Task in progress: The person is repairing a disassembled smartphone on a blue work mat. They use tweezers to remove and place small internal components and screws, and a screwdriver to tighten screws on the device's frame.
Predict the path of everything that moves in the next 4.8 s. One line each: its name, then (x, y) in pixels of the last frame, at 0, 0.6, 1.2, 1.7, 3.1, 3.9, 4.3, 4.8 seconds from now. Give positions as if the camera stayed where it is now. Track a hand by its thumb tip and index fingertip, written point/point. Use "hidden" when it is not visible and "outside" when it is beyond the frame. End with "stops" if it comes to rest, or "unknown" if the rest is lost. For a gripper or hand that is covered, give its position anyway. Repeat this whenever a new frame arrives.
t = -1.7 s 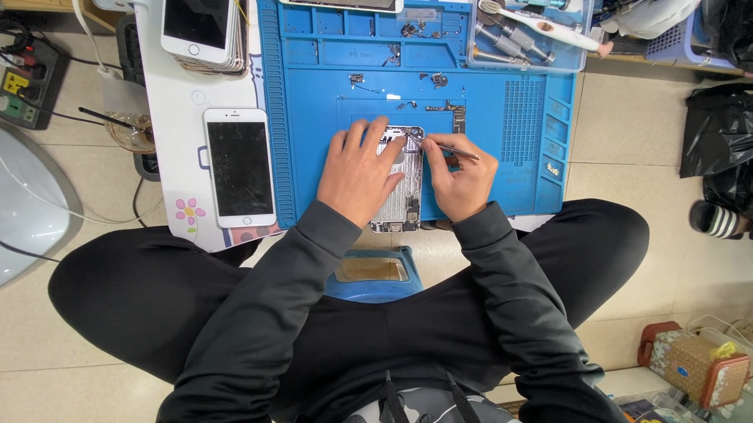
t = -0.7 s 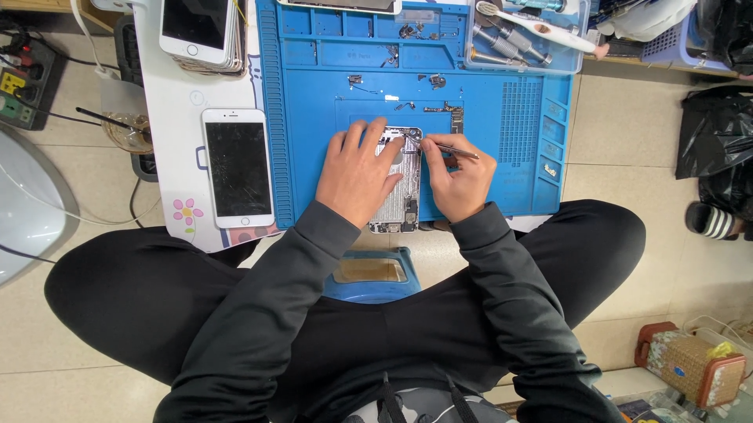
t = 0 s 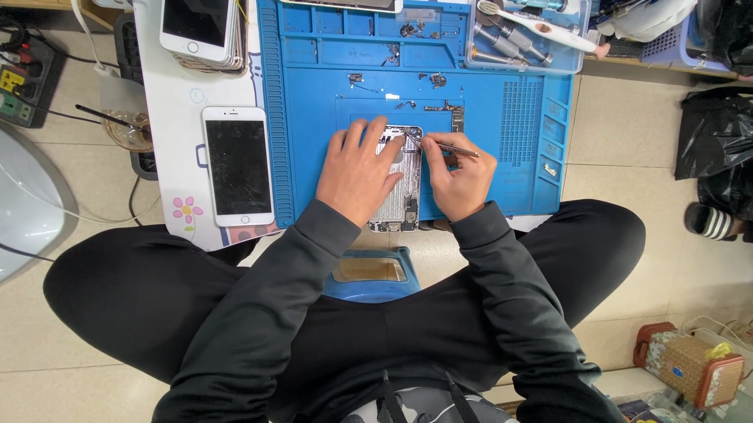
curved metal tweezers: (447, 147) (448, 147) (477, 150) (505, 153) stops
silver precision screwdriver: (522, 42) (522, 42) (522, 42) (522, 42) (484, 115) (457, 114) (439, 119) (435, 120)
right hand: (430, 137)/(427, 138) (431, 138)/(426, 139) (508, 148)/(514, 125) (528, 125)/(523, 119) (496, 109)/(495, 100) (443, 122)/(465, 89) (430, 125)/(456, 93) (426, 127)/(451, 97)

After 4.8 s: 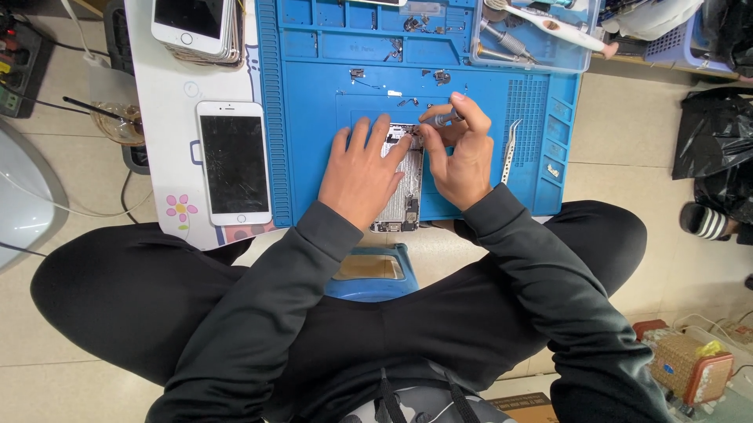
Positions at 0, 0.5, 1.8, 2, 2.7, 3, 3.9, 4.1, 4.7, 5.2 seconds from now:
silver precision screwdriver: (439, 119) (439, 120) (448, 117) (456, 118) (464, 121) (464, 120) (463, 120) (462, 116) (443, 117) (441, 118)
left hand: (400, 172)/(405, 141) (400, 171)/(405, 141) (398, 171)/(400, 141) (401, 151)/(398, 134) (411, 147)/(412, 144) (411, 146)/(411, 144) (414, 152)/(408, 139) (404, 159)/(398, 132) stops
right hand: (429, 125)/(456, 96) (427, 125)/(455, 95) (437, 121)/(467, 91) (441, 120)/(482, 86) (452, 125)/(499, 86) (451, 125)/(500, 86) (451, 124)/(500, 87) (447, 120)/(490, 87) (431, 122)/(461, 93) (429, 122)/(457, 94)

